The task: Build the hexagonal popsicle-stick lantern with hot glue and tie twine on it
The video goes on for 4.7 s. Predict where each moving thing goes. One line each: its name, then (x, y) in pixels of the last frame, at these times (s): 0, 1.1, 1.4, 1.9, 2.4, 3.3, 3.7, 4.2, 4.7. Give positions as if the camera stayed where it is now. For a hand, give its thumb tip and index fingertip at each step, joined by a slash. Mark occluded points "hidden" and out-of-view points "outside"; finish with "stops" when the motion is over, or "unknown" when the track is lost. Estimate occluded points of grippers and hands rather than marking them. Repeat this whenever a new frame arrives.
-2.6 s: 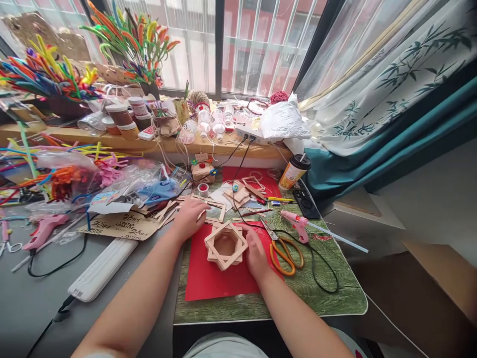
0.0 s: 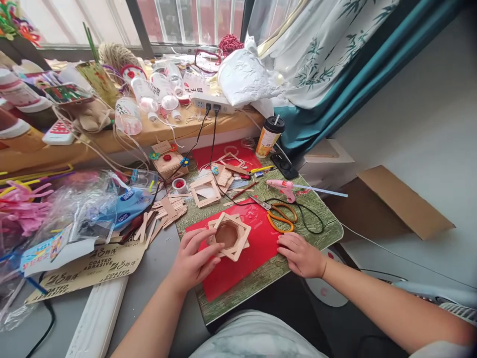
star-shaped popsicle-stick lantern: (228, 236) (222, 240) (221, 237) (210, 226) (210, 229) (223, 239) (227, 243) (224, 237) (223, 238)
left hand: (215, 255)/(223, 246) (235, 266)/(194, 241) (230, 259)/(192, 227) (193, 226)/(193, 210) (198, 235)/(189, 217) (222, 264)/(199, 228) (223, 264)/(205, 228) (220, 261)/(202, 226) (219, 260)/(208, 227)
right hand: (289, 258)/(277, 252) (260, 247)/(251, 224) (240, 254)/(233, 216) (235, 236)/(230, 206) (236, 232)/(230, 211) (244, 252)/(239, 227) (246, 249)/(242, 226) (244, 249)/(240, 224) (277, 219)/(267, 208)

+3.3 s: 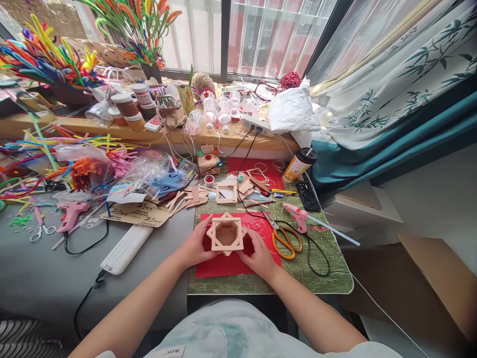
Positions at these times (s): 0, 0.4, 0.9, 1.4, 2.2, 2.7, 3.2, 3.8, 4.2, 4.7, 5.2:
star-shaped popsicle-stick lantern: (227, 234) (228, 237) (228, 232) (227, 233) (227, 233) (226, 235) (226, 233) (214, 219) (202, 207) stops
yellow drink cup with black lid and straw: (299, 165) (299, 165) (299, 165) (299, 165) (300, 159) (302, 154) (297, 187) (282, 298) (281, 297) (280, 289) (274, 286)
left hand: (218, 252)/(212, 215) (219, 252)/(216, 216) (218, 249)/(214, 215) (217, 248)/(219, 219) (216, 248)/(219, 219) (218, 250)/(220, 219) (217, 248)/(218, 218) (210, 231)/(204, 209) (192, 216)/(198, 203) stops
right hand: (239, 251)/(243, 228) (241, 250)/(245, 228) (240, 249)/(244, 226) (274, 232)/(268, 218) unknown

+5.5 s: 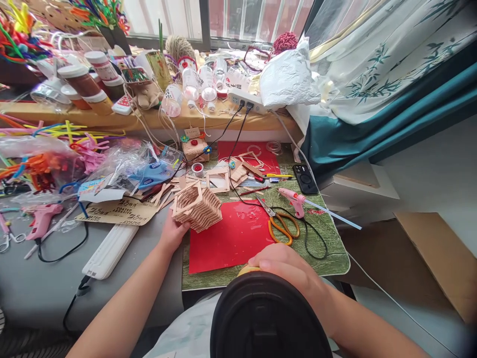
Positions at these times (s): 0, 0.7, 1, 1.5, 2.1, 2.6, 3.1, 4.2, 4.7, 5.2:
star-shaped popsicle-stick lantern: (197, 206) (219, 225) stops
yellow drink cup with black lid and straw: (266, 314) (304, 133) (296, 144) stops
red pencil: (255, 190) (255, 190) (255, 190) (255, 190) (244, 198) (231, 208) (226, 212) (234, 215) (229, 217) (225, 212)
left hand: (190, 221)/(185, 200) (210, 243)/(207, 210) (210, 245)/(208, 209) (210, 242)/(209, 210) (211, 244)/(207, 209) stops
right hand: (270, 323)/(263, 263) (288, 141)/(311, 132) (285, 148)/(305, 141) (294, 145)/(301, 140) (244, 194)/(243, 195) (240, 197)/(243, 195) (235, 198)/(239, 190) (220, 216)/(215, 214) (220, 216)/(211, 215) (222, 213)/(223, 211)

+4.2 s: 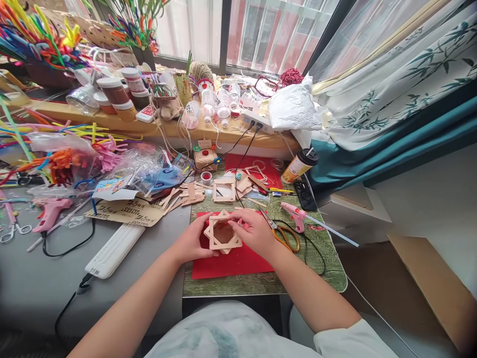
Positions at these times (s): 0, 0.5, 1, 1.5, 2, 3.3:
red pencil: (240, 224) (236, 225) (230, 220) (234, 223) (231, 225) (231, 229)
right hand: (230, 222)/(226, 221) (230, 223)/(222, 221) (232, 220)/(232, 218) (229, 224)/(225, 223) (229, 225)/(223, 225) (236, 231)/(229, 230)

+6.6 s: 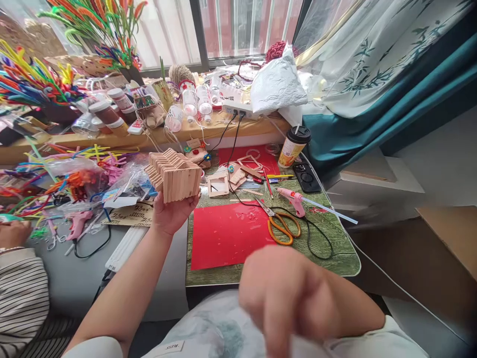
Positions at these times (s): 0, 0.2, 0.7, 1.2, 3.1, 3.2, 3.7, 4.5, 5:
star-shaped popsicle-stick lantern: (174, 176) (182, 180) (202, 201) (217, 201) (215, 230) (215, 231) (217, 230) (208, 232) (217, 229)
left hand: (162, 191)/(184, 175) (171, 196)/(193, 180) (204, 224)/(209, 206) (216, 229)/(211, 202) (207, 248)/(208, 222) (207, 248)/(209, 222) (204, 253)/(199, 211) (204, 245)/(204, 211) (187, 216)/(193, 214)
right hand: outside/(251, 337) (227, 212)/(226, 212) (220, 221)/(230, 190) (231, 215)/(231, 197) (221, 248)/(221, 216) (220, 248)/(218, 218) (224, 254)/(230, 213) (214, 242)/(212, 214) (245, 221)/(245, 231)

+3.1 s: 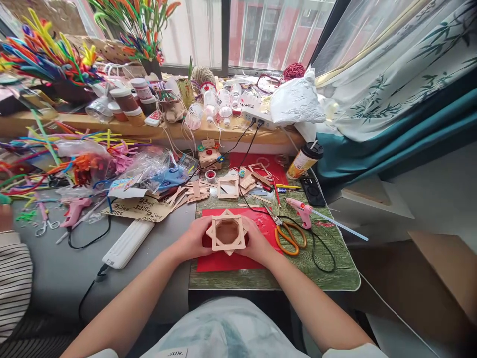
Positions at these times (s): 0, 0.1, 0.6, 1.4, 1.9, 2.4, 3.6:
star-shaped popsicle-stick lantern: (227, 233) (227, 233) (227, 233) (224, 233) (227, 232) (227, 232) (222, 215)
left hand: (219, 250)/(221, 223) (219, 251)/(221, 224) (213, 255)/(211, 212) (219, 247)/(222, 212) (197, 215)/(202, 214) (200, 220)/(206, 217) (209, 232)/(215, 198)
right hand: (231, 252)/(233, 219) (229, 252)/(230, 221) (232, 258)/(240, 217) (230, 244)/(229, 216) (256, 226)/(255, 237) (248, 231)/(246, 229) (246, 155)/(250, 145)

